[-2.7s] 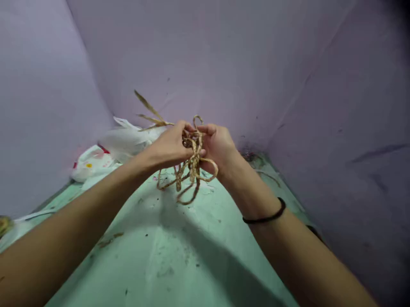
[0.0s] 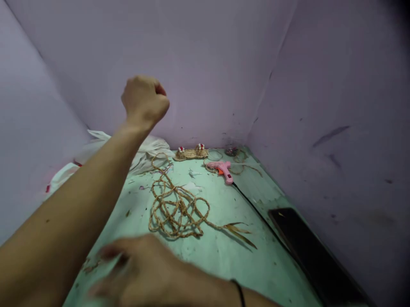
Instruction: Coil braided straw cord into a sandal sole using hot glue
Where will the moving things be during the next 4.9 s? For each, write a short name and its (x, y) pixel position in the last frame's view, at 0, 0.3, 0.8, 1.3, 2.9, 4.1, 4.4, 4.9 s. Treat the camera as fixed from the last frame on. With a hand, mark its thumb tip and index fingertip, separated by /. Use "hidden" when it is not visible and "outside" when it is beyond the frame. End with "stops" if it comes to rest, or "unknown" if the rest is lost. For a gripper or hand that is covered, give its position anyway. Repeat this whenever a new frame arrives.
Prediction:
braided straw cord: (176, 209) (176, 209) (162, 204) (163, 207) (136, 186) (128, 224) (131, 227) (133, 226)
left hand: (161, 103)/(167, 98) (171, 178)/(176, 178) (172, 254)/(167, 253) (144, 253)/(146, 263) unknown
right hand: (90, 282)/(83, 259) (210, 175)/(206, 174) (185, 205)/(178, 201) (195, 201)/(193, 205) (215, 167)/(213, 168) (195, 252)/(199, 244) (202, 240)/(204, 238) (193, 253)/(194, 244)

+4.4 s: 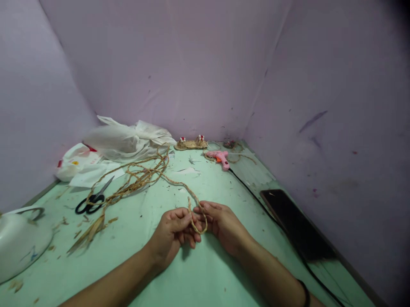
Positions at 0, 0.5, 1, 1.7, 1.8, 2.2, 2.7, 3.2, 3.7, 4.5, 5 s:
left hand: (197, 213)/(194, 222) (198, 215)/(193, 217) (200, 219)/(197, 225) (190, 208)/(187, 207) (187, 205)/(183, 203) (185, 205)/(179, 204) (182, 204)/(177, 204) (183, 206)/(177, 207) (189, 213)/(185, 219) (186, 213)/(191, 201) (183, 214)/(191, 209)
right hand: (201, 203)/(202, 205) (193, 213)/(194, 210) (191, 213)/(186, 212) (194, 216)/(192, 212) (194, 221)/(194, 208) (200, 218)/(192, 210) (199, 219)/(192, 208) (205, 219)/(196, 218) (199, 216)/(193, 217) (204, 201)/(201, 205) (195, 217)/(194, 202)

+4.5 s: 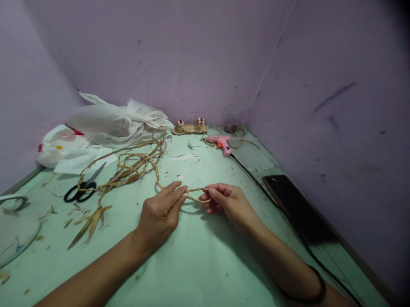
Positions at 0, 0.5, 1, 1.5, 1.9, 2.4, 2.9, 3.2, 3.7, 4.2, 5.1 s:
left hand: (185, 200)/(190, 188) (182, 201)/(190, 196) (183, 198)/(188, 197) (182, 197)/(188, 198) (190, 203)/(197, 205) (189, 207)/(195, 198) (184, 204)/(188, 201) (186, 206)/(187, 210) (187, 209)/(188, 214) (185, 194)/(188, 197) (200, 201)/(195, 216)
right hand: (204, 187)/(201, 191) (195, 204)/(194, 189) (197, 206)/(194, 194) (202, 203)/(199, 208) (196, 207)/(191, 206) (196, 207)/(190, 210) (197, 206)/(189, 208) (196, 208)/(189, 208) (198, 210)/(191, 209) (204, 192)/(200, 192) (201, 188)/(200, 188)

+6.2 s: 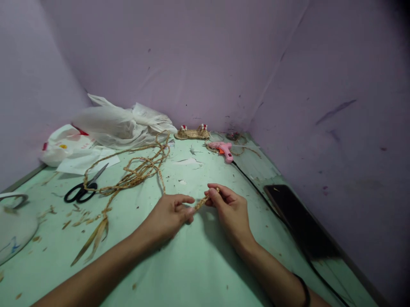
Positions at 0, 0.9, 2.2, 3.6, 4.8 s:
left hand: (197, 210)/(197, 209) (197, 214)/(188, 228) (187, 218)/(195, 214) (181, 206)/(181, 209) (179, 202)/(190, 199)
right hand: (208, 188)/(206, 186) (214, 185)/(212, 192) (184, 226)/(198, 230) (201, 208)/(198, 197) (203, 205)/(197, 204)

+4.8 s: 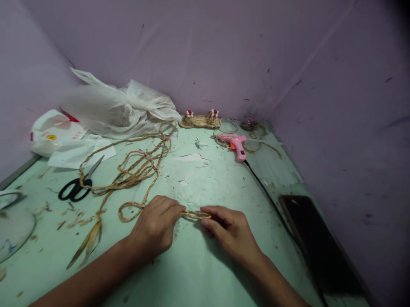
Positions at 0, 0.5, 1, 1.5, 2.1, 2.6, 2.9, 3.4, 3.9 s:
left hand: (176, 213)/(188, 210) (178, 217)/(187, 216) (187, 225)/(194, 224) (185, 234)/(190, 224) (188, 225)/(189, 224) (183, 218)/(185, 222) (181, 220)/(183, 225) (182, 222)/(184, 231) (179, 226)/(177, 237)
right hand: (203, 218)/(197, 213) (208, 219)/(202, 217) (194, 224)/(192, 223) (197, 224)/(195, 224) (192, 224)/(196, 225) (205, 222)/(203, 221) (208, 222)/(208, 226) (195, 231)/(193, 218) (200, 230)/(199, 233)

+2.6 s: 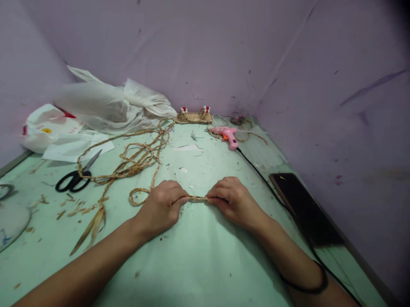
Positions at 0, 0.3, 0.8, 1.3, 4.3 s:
braided straw cord: (136, 165) (136, 164) (134, 163) (134, 163) (120, 168)
pink hot glue gun: (228, 134) (228, 134) (228, 134) (228, 134) (219, 134)
left hand: (187, 197)/(189, 201) (185, 198)/(187, 203) (187, 198)/(189, 207) (184, 201)/(183, 212) (170, 197)/(188, 193)
right hand: (207, 199)/(206, 199) (210, 197)/(210, 202) (199, 206)/(197, 196) (203, 205)/(203, 211) (214, 152)/(212, 145)

